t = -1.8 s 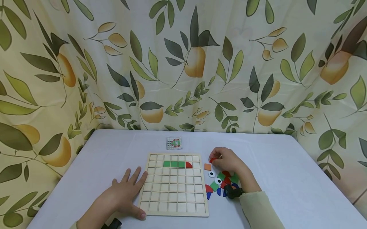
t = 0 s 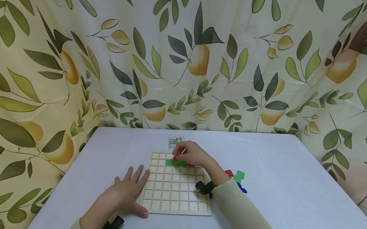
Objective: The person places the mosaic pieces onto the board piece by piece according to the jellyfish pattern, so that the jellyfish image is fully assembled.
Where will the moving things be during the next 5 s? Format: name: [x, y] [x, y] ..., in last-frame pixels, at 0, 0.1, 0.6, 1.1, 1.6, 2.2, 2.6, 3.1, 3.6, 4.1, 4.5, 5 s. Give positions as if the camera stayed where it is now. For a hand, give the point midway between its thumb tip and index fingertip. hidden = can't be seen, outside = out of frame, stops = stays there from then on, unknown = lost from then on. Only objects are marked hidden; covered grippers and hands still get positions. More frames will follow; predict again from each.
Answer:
red quarter-circle piece: [176, 157] [172, 159] [163, 162] [161, 161] [161, 162] [161, 162] [165, 162] stops
right hand: [181, 156] [179, 157] [170, 159] [168, 159] [169, 161] [168, 160] [176, 158] [200, 156] [216, 156] [214, 162] stops

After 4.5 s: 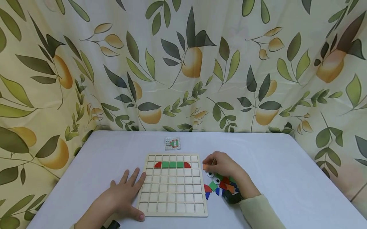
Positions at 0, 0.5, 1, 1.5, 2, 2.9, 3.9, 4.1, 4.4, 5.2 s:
orange square piece: [205, 167] [206, 167] [197, 168] [191, 170] [189, 170] [192, 167] stops
red quarter-circle piece: [224, 173] [224, 173] [224, 173] [224, 173] [224, 173] [224, 173] [219, 157] [218, 154] stops
green square piece: [236, 174] [236, 174] [236, 174] [236, 174] [236, 174] hidden [232, 160] [230, 156] stops
wooden grid board: [172, 184] [172, 184] [172, 184] [173, 184] [175, 181] [175, 182] [175, 182] [175, 182] [177, 180] [177, 178]
pile of colorful mosaic pieces: [220, 184] [220, 184] [220, 184] [220, 184] [220, 184] [220, 184] [219, 171] [219, 169] [217, 166] [216, 166]
right hand: [210, 166] [211, 165] [203, 166] [197, 167] [195, 168] [232, 169] [211, 171] [211, 168] [223, 174] [224, 173]

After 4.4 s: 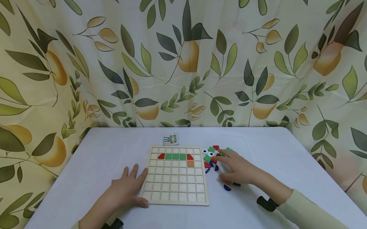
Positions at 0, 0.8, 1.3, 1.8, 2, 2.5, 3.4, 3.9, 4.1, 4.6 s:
red quarter-circle piece: [216, 148] [216, 148] [216, 148] [216, 148] [216, 148] [216, 147] [212, 143] [207, 142] [205, 144] [199, 149]
right hand: [221, 168] [222, 167] [230, 144] [231, 146] [229, 147] [224, 149] [220, 140] [213, 139] [211, 140] [204, 147]

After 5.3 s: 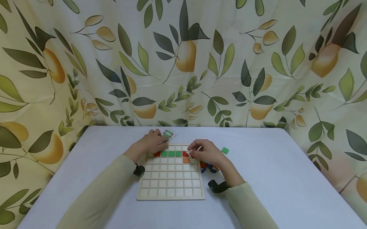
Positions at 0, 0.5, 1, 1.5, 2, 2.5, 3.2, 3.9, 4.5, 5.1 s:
red quarter-circle piece: [190, 153] [189, 155] [188, 160] [186, 166] stops
green square piece: [218, 153] [218, 153] [218, 153] [218, 153] [218, 153] [218, 153] [217, 152] [217, 151] [205, 149] [187, 157]
left hand: [175, 142] [177, 142] [162, 153] [152, 181] unknown
right hand: [197, 151] [195, 154] [195, 157] [194, 164] [192, 164] [207, 147] [222, 153] [223, 150] [211, 148] [193, 155]

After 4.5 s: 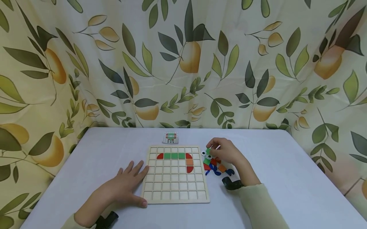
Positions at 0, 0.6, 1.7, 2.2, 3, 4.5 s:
green square piece: [209, 151] [191, 159] [181, 170] stops
right hand: [215, 150] [197, 157] [188, 167] [189, 169] [216, 144] [232, 150]

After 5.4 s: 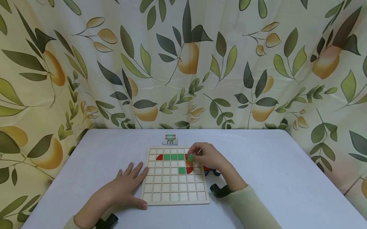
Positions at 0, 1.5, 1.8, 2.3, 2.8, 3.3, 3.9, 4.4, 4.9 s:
green square piece: [190, 158] [174, 171] stops
right hand: [197, 156] [181, 169] [187, 160] [209, 145] [215, 146] [214, 150] [214, 151] [215, 149] [210, 147]

